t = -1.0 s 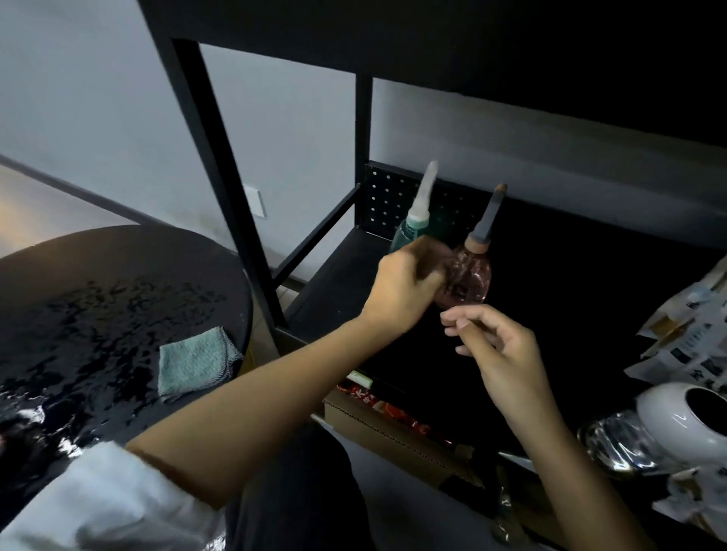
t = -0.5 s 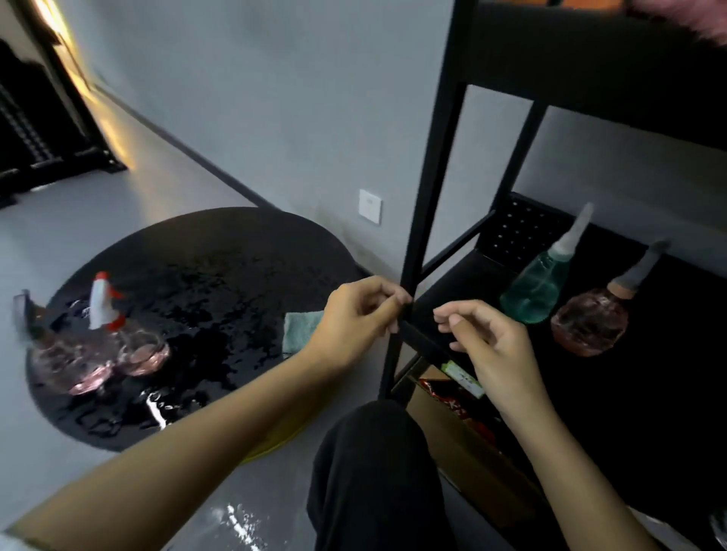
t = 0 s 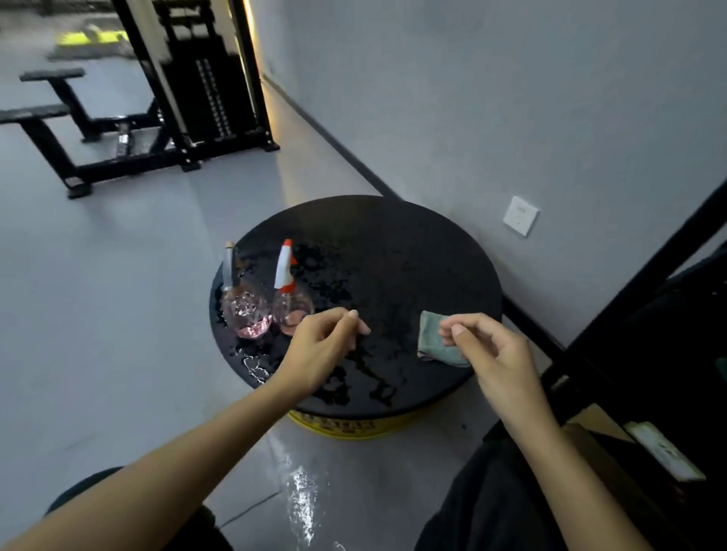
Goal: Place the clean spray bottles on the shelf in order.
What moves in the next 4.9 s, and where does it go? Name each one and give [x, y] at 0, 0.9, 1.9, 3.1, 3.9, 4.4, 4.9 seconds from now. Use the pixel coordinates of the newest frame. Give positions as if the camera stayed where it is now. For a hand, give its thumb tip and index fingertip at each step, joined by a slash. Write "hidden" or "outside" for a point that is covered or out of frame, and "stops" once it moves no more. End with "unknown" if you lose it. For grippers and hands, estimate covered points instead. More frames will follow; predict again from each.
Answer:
pink spray bottle with white and red nozzle: [291, 300] [293, 302] [431, 302] outside outside stops
left hand: [353, 310]/[366, 337] [294, 288]/[290, 282] [446, 279]/[447, 263] outside outside [453, 332]/[466, 340] [269, 338]/[272, 329]
right hand: [453, 327]/[440, 327] [390, 344]/[377, 343] [593, 344]/[574, 338] outside outside [576, 354]/[555, 351] [408, 333]/[393, 334]

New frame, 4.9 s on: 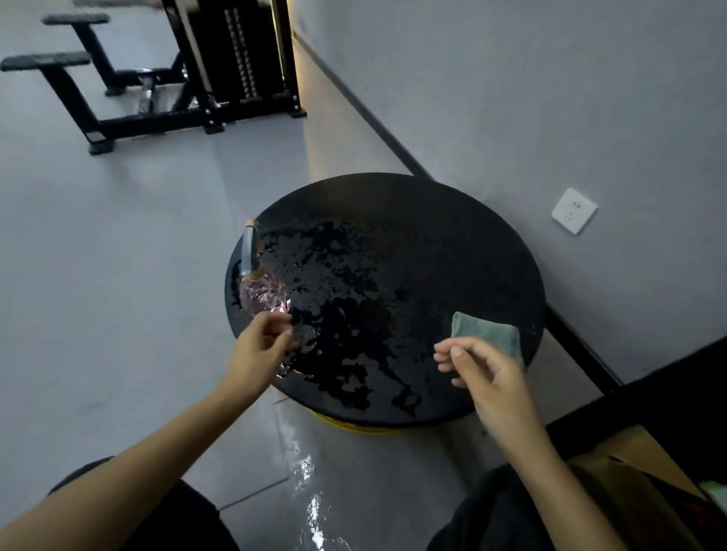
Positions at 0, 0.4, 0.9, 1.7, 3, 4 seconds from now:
pink spray bottle with grey nozzle: [261, 287] [266, 295] [274, 312] [418, 326] outside outside
left hand: [288, 333]/[292, 323] [264, 289]/[235, 261] [276, 285]/[266, 284] [454, 325]/[459, 311] outside outside
right hand: [452, 349]/[436, 351] [399, 344]/[382, 346] [413, 339]/[396, 342] [608, 404]/[589, 403] outside outside

